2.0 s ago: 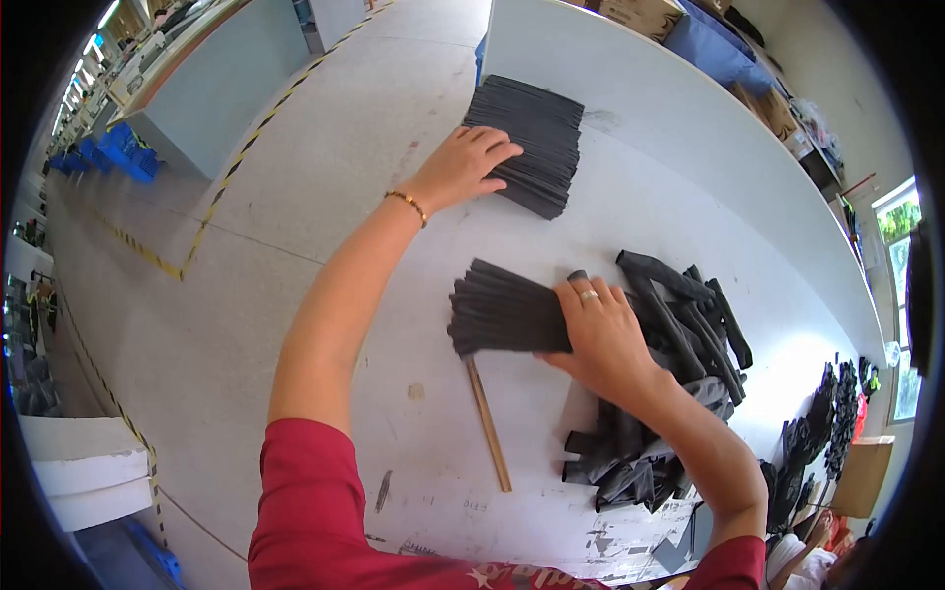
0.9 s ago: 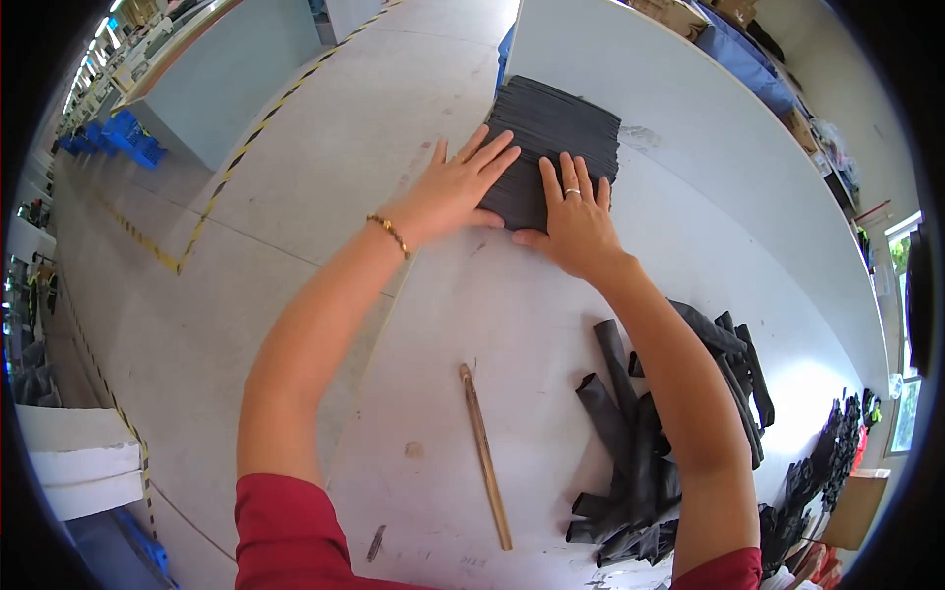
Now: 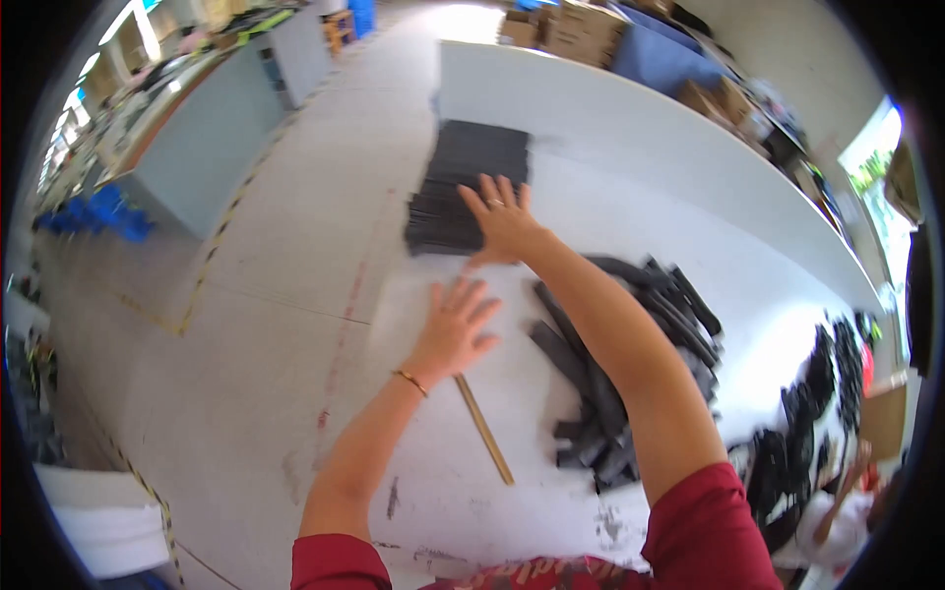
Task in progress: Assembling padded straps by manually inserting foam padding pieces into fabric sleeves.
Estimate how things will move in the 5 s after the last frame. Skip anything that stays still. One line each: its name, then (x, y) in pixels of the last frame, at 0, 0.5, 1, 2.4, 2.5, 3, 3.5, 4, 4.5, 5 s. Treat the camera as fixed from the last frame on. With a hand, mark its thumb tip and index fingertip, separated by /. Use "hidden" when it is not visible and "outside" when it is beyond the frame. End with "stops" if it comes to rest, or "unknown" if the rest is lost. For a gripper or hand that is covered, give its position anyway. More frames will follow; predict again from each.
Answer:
gray fabric sleeve: hidden (662, 397) (655, 385) (702, 467) (698, 466) (697, 479) (691, 485) (670, 482) (674, 497) (659, 495)
dark foam padding strip: hidden (698, 535) (694, 530) (733, 563) (736, 561) (751, 557) (715, 554) hidden hidden hidden
left hand: (493, 340)/(494, 304) (530, 411)/(535, 385) (680, 420)/(663, 412) (707, 475)/(707, 468) (706, 472)/(705, 466) (710, 488)/(706, 478) (716, 502)/(714, 495) (703, 505)/(706, 506) (700, 505)/(712, 494) (688, 504)/(702, 494)
right hand: (471, 268)/(467, 185) (712, 414)/(713, 405) (678, 530)/(692, 513) (695, 549)/(724, 532) (697, 549)/(722, 534) (717, 532)/(730, 528) (678, 532)/(707, 523) (674, 531)/(692, 527) (682, 532)/(693, 534) (668, 532)/(681, 528)

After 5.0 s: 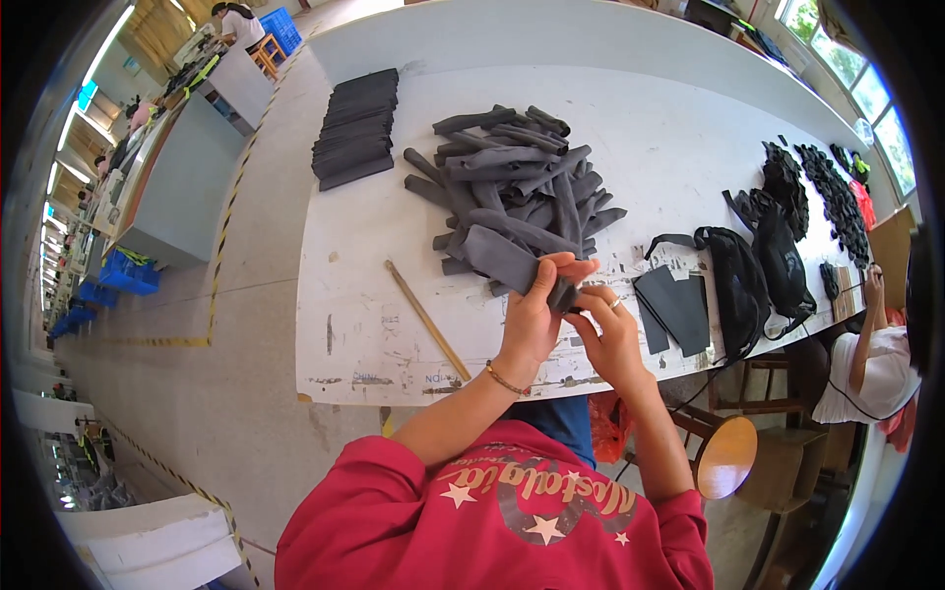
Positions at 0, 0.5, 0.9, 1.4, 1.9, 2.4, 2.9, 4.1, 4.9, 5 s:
gray fabric sleeve: (520, 267) (533, 287) (513, 288) (548, 320) (556, 341) stops
gray fabric sleeve: hidden (526, 232) (526, 232) (526, 232) (536, 237) (513, 240) (513, 252) (512, 243) (489, 241) (488, 241)
dark foam padding strip: hidden hidden hidden hidden (652, 303) (648, 309) (604, 313) (568, 317) (540, 303) (541, 306)
left hand: (543, 262)/(569, 258) (538, 267)/(562, 260) (471, 257)/(490, 245) (501, 282)/(516, 270) (536, 249)/(534, 227) (521, 244)/(528, 239) (517, 251)/(526, 247) (555, 269)/(566, 261) (524, 251)/(544, 251) (521, 247)/(539, 247)
right hand: (568, 322)/(575, 310) (591, 303)/(585, 303) (634, 321)/(631, 320) (596, 333)/(594, 334) (657, 322)/(664, 308) (657, 325)/(655, 319) (592, 333)/(606, 322) (559, 323)/(571, 304) (537, 305)/(542, 291) (543, 313)/(548, 295)

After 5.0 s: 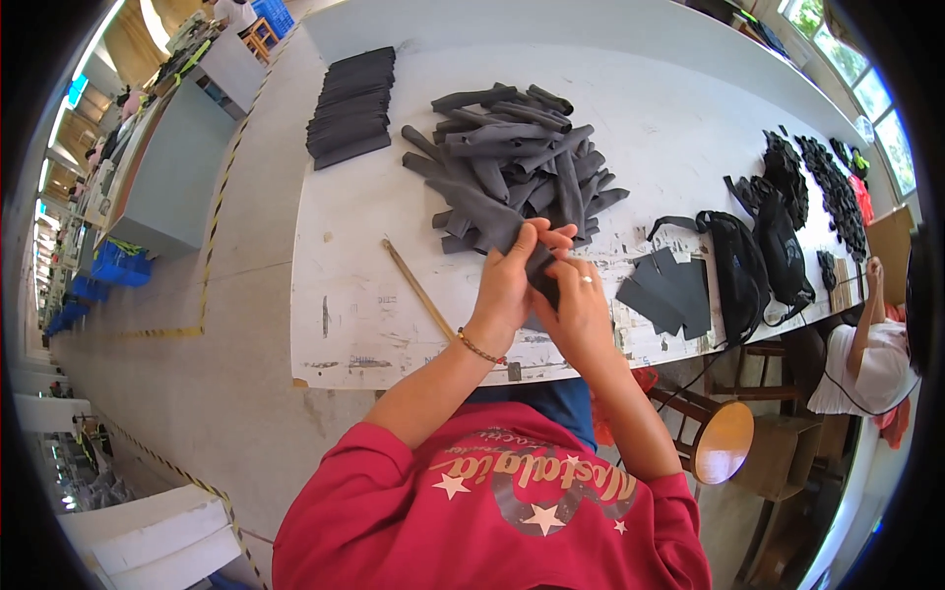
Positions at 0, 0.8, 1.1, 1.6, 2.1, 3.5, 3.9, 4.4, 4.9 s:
gray fabric sleeve: (492, 218) (510, 238) (503, 249) (489, 250) (489, 244) (562, 324) stops
gray fabric sleeve: hidden hidden hidden hidden hidden (566, 191) (562, 190) (540, 216) (546, 229)
dark foam padding strip: hidden hidden hidden hidden hidden (639, 299) (637, 302) (613, 292) (635, 297)
left hand: (527, 224)/(545, 224) (517, 217)/(542, 214) (517, 235)/(546, 230) (517, 245)/(545, 243) (510, 235)/(539, 230) (557, 198)/(542, 205) (557, 200)/(552, 202) (541, 224)/(550, 217) (552, 234)/(554, 227)
right hand: (548, 292)/(554, 274) (572, 300)/(580, 293) (571, 304)/(573, 298) (560, 304)/(561, 297) (544, 287)/(550, 282) (637, 311)/(650, 302) (642, 321)/(643, 310) (605, 315)/(624, 294) (617, 301)/(616, 281)

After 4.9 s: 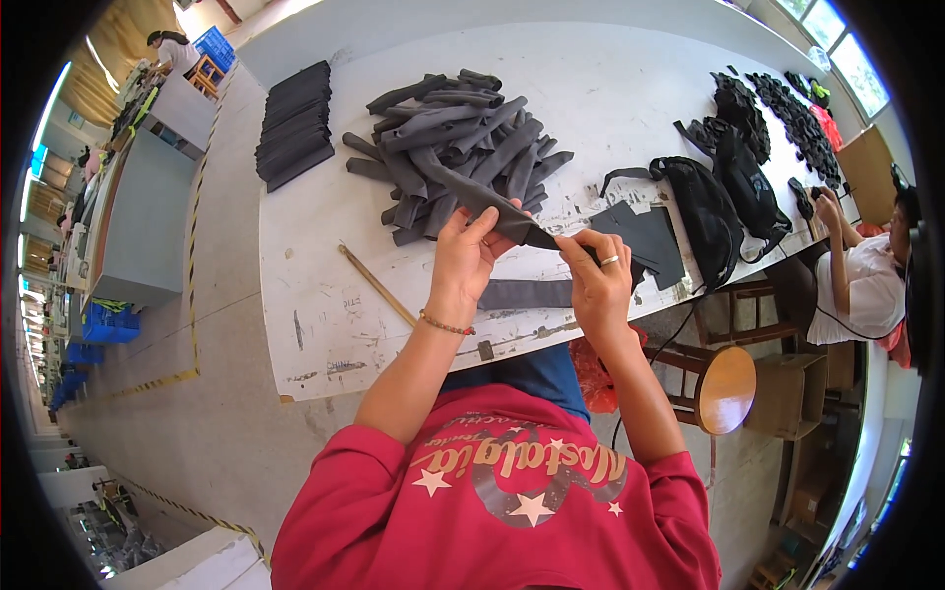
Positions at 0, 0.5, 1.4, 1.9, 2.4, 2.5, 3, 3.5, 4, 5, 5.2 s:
gray fabric sleeve: (484, 202) (483, 207) (439, 217) (442, 220) (438, 231) (439, 232) (435, 230) (488, 266) (518, 294) stops
dark foam padding strip: (588, 252) (589, 250) (520, 249) hidden hidden hidden hidden hidden hidden hidden hidden
dark foam padding strip: hidden hidden hidden hidden hidden hidden hidden hidden hidden (615, 240) (642, 232)
left hand: (491, 206)/(494, 200) (497, 214)/(496, 203) (486, 218)/(516, 216) (459, 199)/(490, 191) (466, 219)/(495, 210) (467, 219)/(495, 210) (439, 214)/(471, 198) (445, 245)/(459, 237) (496, 203)/(492, 197) (483, 217)/(484, 209) (493, 228)/(487, 214)
right hand: (570, 261)/(563, 240) (572, 257)/(565, 232) (517, 273)/(524, 258) (528, 263)/(531, 255) (512, 267)/(514, 261) (508, 270)/(515, 262) (520, 244)/(517, 238) (547, 262)/(546, 266) (589, 279)/(600, 269) (631, 262)/(628, 256) (650, 238)/(655, 217)

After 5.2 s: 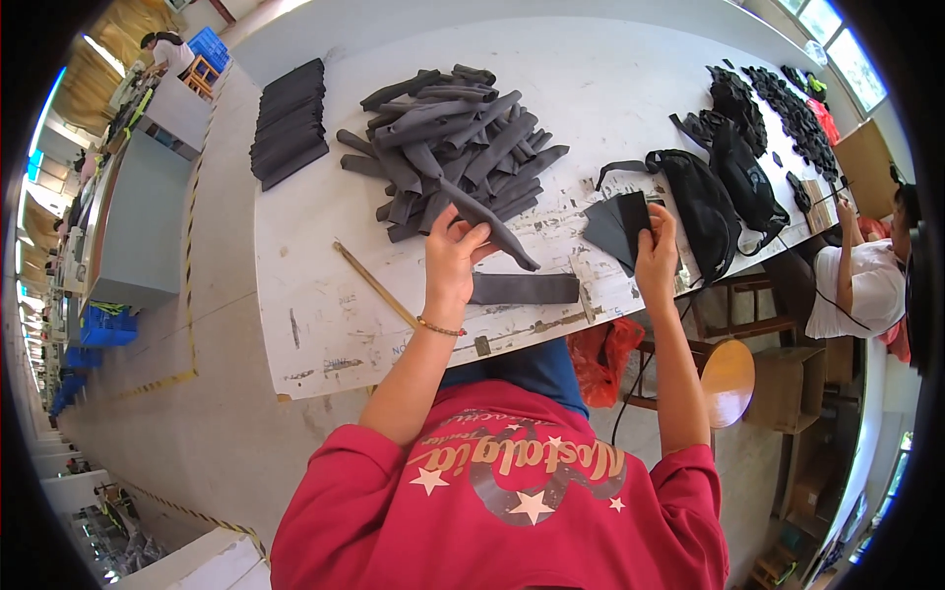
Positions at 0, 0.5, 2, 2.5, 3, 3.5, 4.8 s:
gray fabric sleeve: (489, 223) (496, 230) (458, 262) (454, 241) (418, 222) (427, 228) (417, 239)
dark foam padding strip: (636, 224) (584, 258) (557, 245) (495, 311) (538, 279) (531, 268) (521, 284)
left hand: (485, 223)/(479, 209) (504, 238)/(495, 226) (477, 234)/(480, 230) (439, 217)/(475, 245) (423, 215)/(433, 197) (433, 220)/(434, 204) (465, 237)/(488, 230)
right hand: (645, 230)/(649, 208) (548, 268)/(563, 226) (522, 258)/(533, 248) (500, 295)/(478, 283) (533, 303)/(538, 251) (525, 293)/(534, 258) (485, 287)/(486, 259)

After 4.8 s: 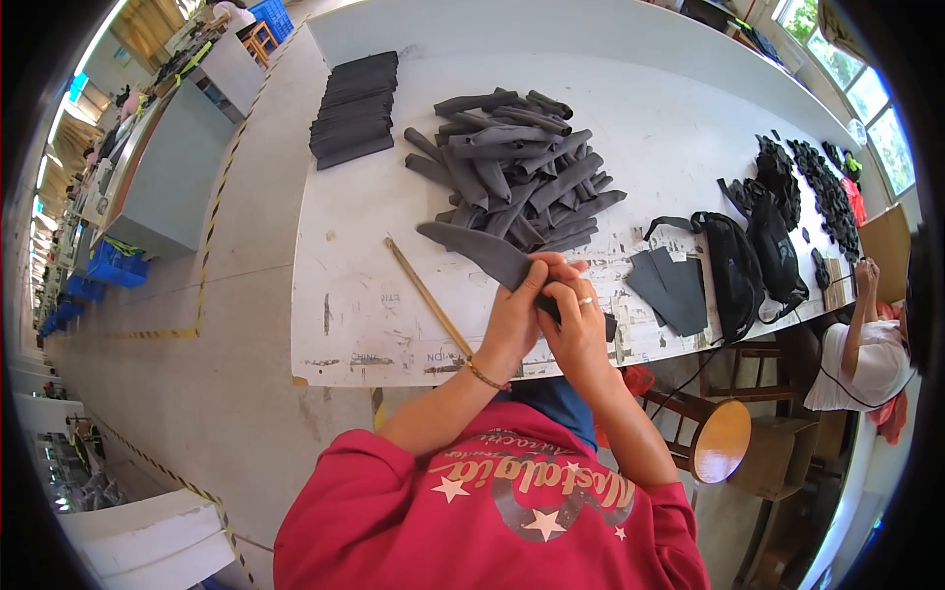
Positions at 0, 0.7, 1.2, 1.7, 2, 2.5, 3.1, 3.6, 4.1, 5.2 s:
gray fabric sleeve: (489, 254) (504, 248) (497, 251) (509, 259) (529, 273) (545, 313) (530, 309) (561, 326) stops
left hand: (537, 262)/(558, 260) (511, 230)/(533, 221) (523, 245)/(548, 241) (511, 237)/(540, 227) (508, 243)/(532, 234) (516, 284)/(529, 275) (522, 281)/(536, 274) (528, 305)/(528, 291) (552, 331)/(552, 298) (471, 179)/(464, 186)
right hand: (541, 313)/(552, 287) (570, 308)/(577, 298) (561, 300)/(566, 292) (589, 293)/(597, 297) (597, 289)/(596, 293) (601, 321)/(597, 319) (589, 319)/(587, 316) (615, 328)/(613, 326) (612, 321)/(613, 320) (652, 308)/(663, 295)

